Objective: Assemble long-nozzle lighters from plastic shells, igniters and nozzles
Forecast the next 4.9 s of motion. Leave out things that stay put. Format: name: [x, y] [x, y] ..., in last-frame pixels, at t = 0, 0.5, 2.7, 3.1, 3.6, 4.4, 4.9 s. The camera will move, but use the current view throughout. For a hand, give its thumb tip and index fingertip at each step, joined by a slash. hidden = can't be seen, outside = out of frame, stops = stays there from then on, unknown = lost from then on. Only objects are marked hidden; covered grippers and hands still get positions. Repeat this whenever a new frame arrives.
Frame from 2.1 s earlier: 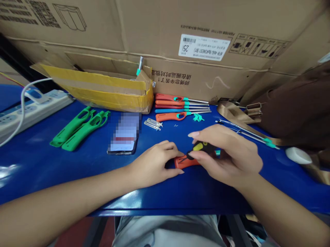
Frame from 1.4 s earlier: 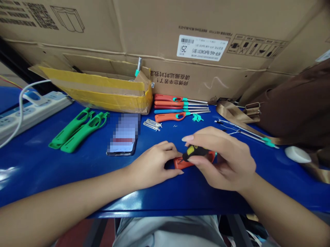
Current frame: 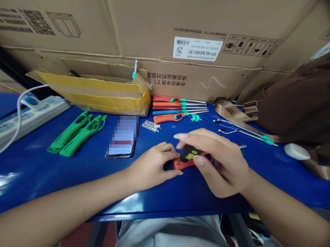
orange long-nozzle lighter: [190, 163] [182, 164] [180, 95] [179, 100] [183, 101] stops
black and yellow screwdriver: [189, 153] [187, 157] [209, 139] stops
left hand: [182, 171]/[185, 162] [182, 171]/[185, 161] [159, 97]/[157, 100] [167, 106]/[167, 98] [175, 124]/[177, 101] [167, 117]/[176, 101] [168, 118]/[176, 103]
right hand: [192, 160]/[178, 146] [185, 163]/[174, 150] [209, 142]/[207, 141] [209, 141]/[206, 140] stops

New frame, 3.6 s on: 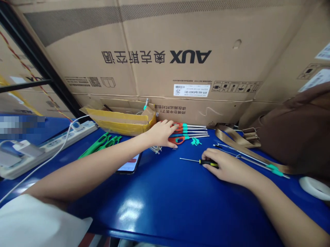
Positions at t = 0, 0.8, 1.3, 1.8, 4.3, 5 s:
black and yellow screwdriver: [205, 162] [206, 162] [205, 162] [205, 162] [229, 145] [229, 145]
green lighter shell half: [109, 143] [109, 143] [109, 143] [109, 143] [102, 152] [150, 178]
left hand: [176, 146]/[178, 127] [170, 140]/[177, 126] [170, 141]/[178, 128] [173, 141]/[179, 129] [107, 142]/[118, 138] [174, 172]/[180, 172]
right hand: [205, 165]/[205, 164] [204, 164]/[204, 164] [204, 164]/[204, 164] [204, 164]/[204, 164] [203, 151]/[198, 149] [182, 172]/[180, 166]

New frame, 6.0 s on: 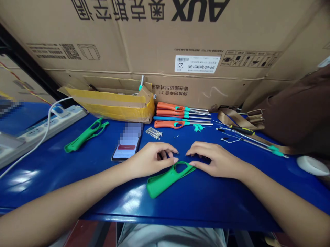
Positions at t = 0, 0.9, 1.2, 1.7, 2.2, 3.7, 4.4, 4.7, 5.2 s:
green lighter shell half: [169, 178] [178, 152] [181, 151] [180, 151] [180, 150] [181, 144] stops
green lighter shell half: [174, 180] [175, 174] [176, 174] [176, 165] [177, 165] [179, 164] [177, 161] stops
metal nozzle with igniter wires: [257, 145] [257, 145] [257, 145] [257, 145] [257, 145] [257, 145] [229, 139] [208, 141] [200, 150]
left hand: [179, 161]/[179, 156] [172, 174]/[177, 147] [170, 182]/[174, 167] [171, 175]/[171, 160] [171, 171]/[172, 164] [172, 173]/[174, 157] [171, 170]/[171, 158] [175, 161]/[176, 154] [181, 166]/[184, 151]
right hand: [191, 164]/[186, 158] [197, 150]/[201, 154] [199, 151]/[195, 147] [196, 153]/[191, 150] [185, 166]/[186, 159] [211, 140]/[207, 140] [223, 138]/[221, 137] [201, 143]/[200, 142] [197, 155]/[192, 151]

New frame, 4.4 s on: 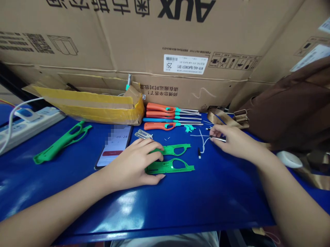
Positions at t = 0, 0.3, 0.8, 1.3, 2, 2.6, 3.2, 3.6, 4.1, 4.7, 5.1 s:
metal nozzle with igniter wires: [219, 139] [198, 143] [190, 155] [185, 154] [181, 155] [179, 155] [177, 159] [178, 163] stops
left hand: [162, 175]/[161, 163] [166, 166]/[166, 158] [172, 171]/[175, 154] [166, 160]/[174, 158] [161, 160]/[173, 154] [164, 160]/[172, 156] [166, 159]/[172, 160] [163, 165]/[173, 157] [164, 162]/[168, 162] [160, 159]/[162, 160] [165, 164]/[168, 163]
right hand: [213, 139]/[211, 138] [192, 145]/[191, 144] [188, 158]/[183, 154] [186, 158]/[179, 153] [185, 161]/[176, 156] [185, 162]/[174, 155] [184, 164]/[168, 154] [182, 164]/[169, 160] [182, 166]/[170, 163] [181, 167]/[170, 163] [180, 169]/[168, 164]

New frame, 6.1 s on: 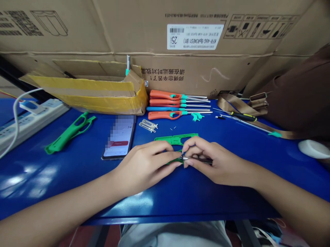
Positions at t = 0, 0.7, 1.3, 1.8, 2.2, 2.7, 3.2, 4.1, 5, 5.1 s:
metal nozzle with igniter wires: [192, 159] [186, 159] [187, 158] [188, 159] [184, 161] [184, 161] [189, 160] [202, 154] [204, 158] [204, 158]
left hand: [176, 163]/[182, 158] [177, 161]/[182, 158] [177, 162]/[181, 159] [177, 162]/[182, 161] [179, 165]/[181, 165] [181, 171]/[180, 164] [178, 170]/[183, 166] [170, 155]/[174, 151] [172, 155]/[180, 152] [172, 155]/[179, 152]
right hand: [187, 162]/[183, 156] [186, 164]/[180, 164] [187, 162]/[182, 162] [187, 162]/[183, 162] [189, 162]/[182, 161] [187, 159]/[183, 160] [184, 165]/[192, 166] [198, 157]/[210, 163] [200, 163]/[210, 166] [201, 160]/[209, 166]

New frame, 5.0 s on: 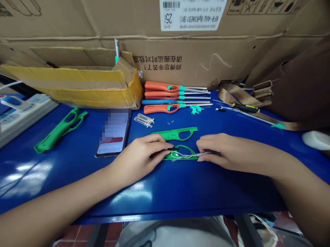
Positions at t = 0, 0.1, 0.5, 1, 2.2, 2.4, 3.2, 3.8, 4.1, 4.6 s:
green lighter shell half: [174, 154] [174, 154] [174, 154] [174, 154] [174, 153] [174, 152] [169, 152] [170, 152] [163, 153] [165, 153]
metal nozzle with igniter wires: [203, 154] [203, 153] [202, 147] [201, 153] [197, 153] [196, 152] [208, 151] stops
teal plastic trigger: hidden hidden hidden hidden hidden hidden [193, 111] [202, 119] [177, 139] [174, 153]
left hand: [169, 151]/[177, 148] [168, 151]/[176, 148] [168, 151]/[174, 147] [168, 150]/[174, 146] [168, 151]/[174, 147] [167, 150]/[173, 146] [161, 151]/[168, 145] [162, 150]/[169, 145] [172, 151]/[177, 144] [170, 157]/[167, 158]
right hand: [199, 159]/[209, 161] [200, 156]/[208, 161] [203, 150]/[205, 157] [202, 152]/[208, 157] [193, 150]/[198, 153] [194, 149]/[196, 151] [197, 115]/[191, 116] [207, 122]/[199, 121] [182, 146]/[181, 137] [176, 163]/[175, 151]

